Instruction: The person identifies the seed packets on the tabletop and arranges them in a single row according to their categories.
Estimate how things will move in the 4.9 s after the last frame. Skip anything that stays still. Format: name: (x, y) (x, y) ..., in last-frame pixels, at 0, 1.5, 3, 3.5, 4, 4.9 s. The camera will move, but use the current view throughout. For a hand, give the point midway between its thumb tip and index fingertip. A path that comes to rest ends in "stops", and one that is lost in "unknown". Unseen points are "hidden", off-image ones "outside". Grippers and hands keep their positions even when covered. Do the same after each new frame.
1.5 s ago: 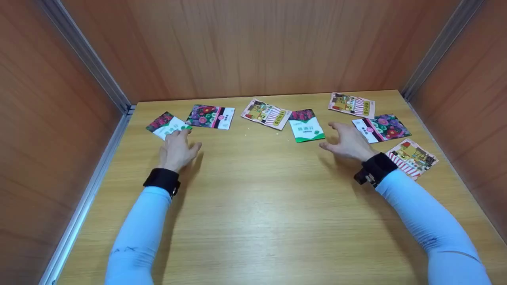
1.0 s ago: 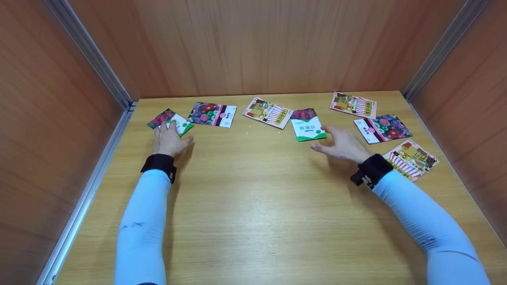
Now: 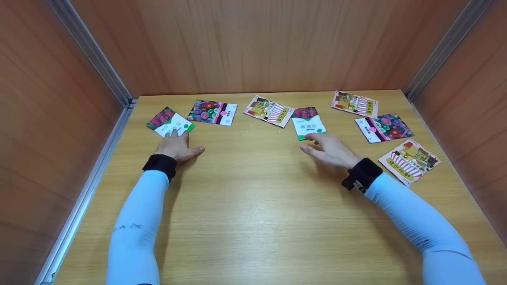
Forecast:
green and white seed packet: (170, 124) (187, 142) hidden (156, 171) stops
right hand: (302, 142) (297, 145) (303, 150) (309, 145) (319, 132) (312, 115)

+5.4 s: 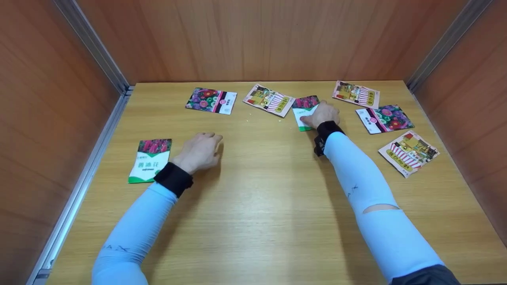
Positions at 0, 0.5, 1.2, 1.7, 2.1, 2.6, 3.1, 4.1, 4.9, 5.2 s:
green and white seed packet: (308, 113) (310, 111) (310, 110) (306, 108) (300, 105) (289, 110) (280, 114) (267, 123) (257, 131) (247, 132)
left hand: (216, 147) (227, 145) (232, 145) (241, 147) (242, 140) (247, 133) (247, 123) (255, 119) (245, 127) (235, 128)
right hand: (308, 111) (311, 109) (308, 114) (307, 108) (299, 104) (288, 109) (278, 114) (264, 123) (260, 130) (264, 132)

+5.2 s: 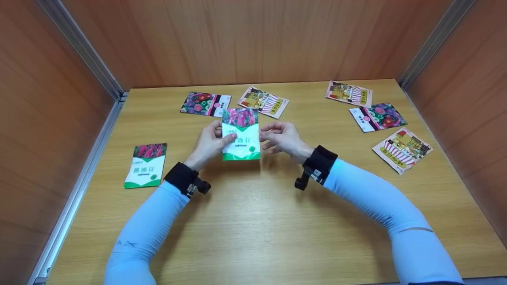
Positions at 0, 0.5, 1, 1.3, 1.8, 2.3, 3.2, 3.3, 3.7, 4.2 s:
green and white seed packet: (241, 135) (225, 141) (204, 144) (196, 148) (187, 157) (187, 161) (183, 163) stops
left hand: (229, 131) (212, 136) (193, 140) (185, 144) (176, 153) (171, 163) (169, 166) (169, 165) (169, 163) (172, 162)
right hand: (258, 133) (261, 135) (269, 139) (270, 140) (270, 141) (271, 143) (270, 147) stops

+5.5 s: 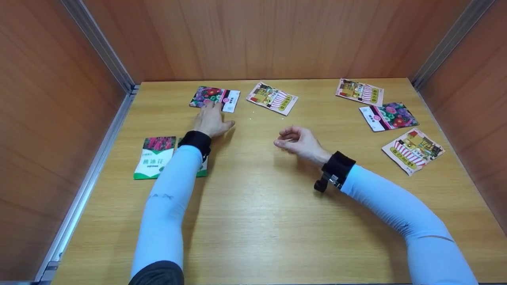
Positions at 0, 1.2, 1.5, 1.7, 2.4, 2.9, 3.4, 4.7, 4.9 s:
purple multicolored flower seed packet: (215, 99) (217, 99) (220, 107) (226, 110) (247, 128) (263, 130) (267, 134) (241, 150) (237, 150)
left hand: (224, 113) (236, 123) (237, 128) (240, 130) (263, 156) (268, 163) (266, 154) (242, 162) (237, 163)
right hand: (276, 139) (269, 134) (270, 135) (271, 134) (269, 133) (273, 128) (278, 134) (251, 159) (247, 160)

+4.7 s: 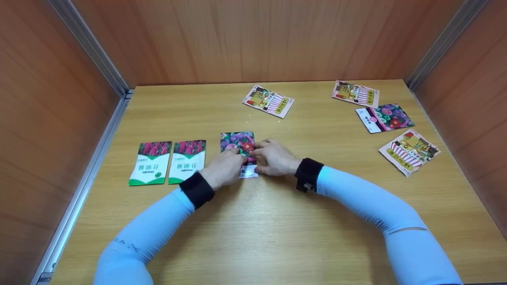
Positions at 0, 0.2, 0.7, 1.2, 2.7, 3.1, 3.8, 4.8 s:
purple multicolored flower seed packet: (238, 154) (234, 155) (230, 156) stops
purple multicolored flower seed packet: (385, 118) (385, 118) (385, 118) (385, 118) (385, 118) (386, 117) (376, 126) (372, 125)
left hand: (239, 167) (234, 168) (230, 169) (228, 167) (238, 159) (241, 158) (243, 159) (250, 153)
right hand: (249, 163) (244, 164) (240, 165) (236, 165) (325, 112) (359, 118) (358, 124) (376, 114)

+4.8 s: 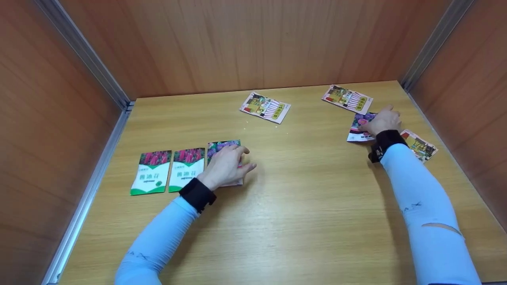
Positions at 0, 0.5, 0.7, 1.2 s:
purple multicolored flower seed packet: (366, 127) (359, 123) (356, 121) (348, 117)

